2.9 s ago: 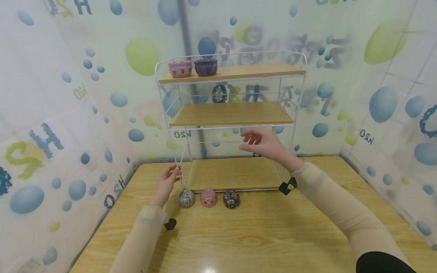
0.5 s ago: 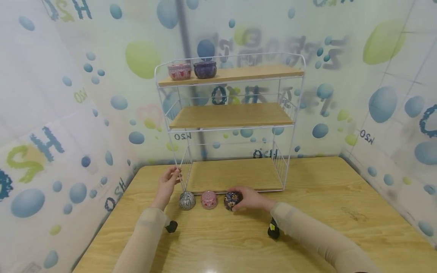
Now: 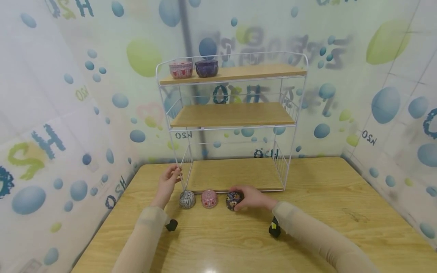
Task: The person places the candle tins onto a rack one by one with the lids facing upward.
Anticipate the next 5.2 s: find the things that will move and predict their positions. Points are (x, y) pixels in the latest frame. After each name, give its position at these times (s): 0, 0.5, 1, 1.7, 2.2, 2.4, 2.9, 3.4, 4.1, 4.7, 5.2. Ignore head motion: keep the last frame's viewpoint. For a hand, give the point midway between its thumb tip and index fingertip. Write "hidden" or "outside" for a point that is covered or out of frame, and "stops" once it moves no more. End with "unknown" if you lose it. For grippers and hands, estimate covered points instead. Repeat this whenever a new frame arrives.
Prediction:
dark multicolored floral candle tin: (235, 200) (236, 197) (237, 189) (238, 175) (237, 169) (238, 166) (238, 162) stops
right hand: (228, 200) (229, 197) (231, 188) (231, 173) (232, 168) (233, 164) (234, 157) (232, 157) (231, 161) stops

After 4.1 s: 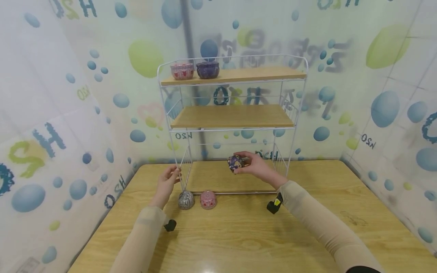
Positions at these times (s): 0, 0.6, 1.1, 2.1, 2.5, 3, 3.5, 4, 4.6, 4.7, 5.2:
right hand: (230, 162) (231, 165) (229, 164) (233, 166) (234, 165) (235, 164) (234, 166) (233, 166) (236, 161) (236, 160) (237, 157)

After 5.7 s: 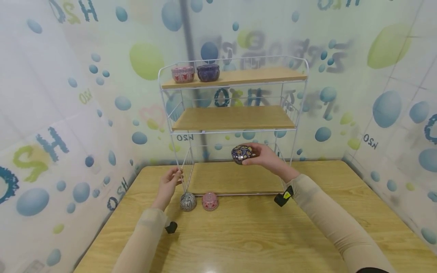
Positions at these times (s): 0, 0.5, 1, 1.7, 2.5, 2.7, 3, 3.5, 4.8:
dark multicolored floral candle tin: (242, 155) (241, 152) (241, 149) (241, 145) (240, 138) (239, 135) (238, 132) (240, 123) (240, 103)
right hand: (238, 154) (237, 151) (237, 147) (237, 144) (236, 137) (235, 134) (234, 131) (235, 122) (235, 101)

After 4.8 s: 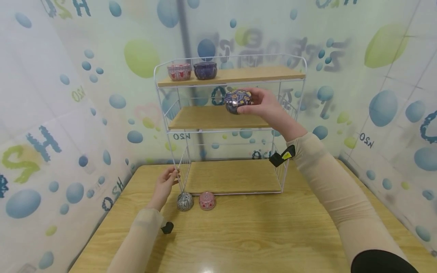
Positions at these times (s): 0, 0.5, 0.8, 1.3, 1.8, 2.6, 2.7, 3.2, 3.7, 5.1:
dark multicolored floral candle tin: (238, 102) (238, 92) (237, 86) (239, 80) (240, 70) (244, 62) (244, 63) (241, 63) (240, 65) (236, 68)
right hand: (233, 100) (233, 89) (232, 85) (235, 77) (236, 66) (240, 60) (239, 60) (236, 60) (235, 63) (235, 71)

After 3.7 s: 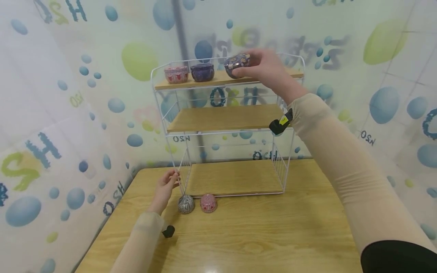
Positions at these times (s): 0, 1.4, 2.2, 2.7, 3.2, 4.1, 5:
right hand: (231, 64) (232, 72) (232, 75) (230, 73) (246, 62) (236, 120) (223, 165)

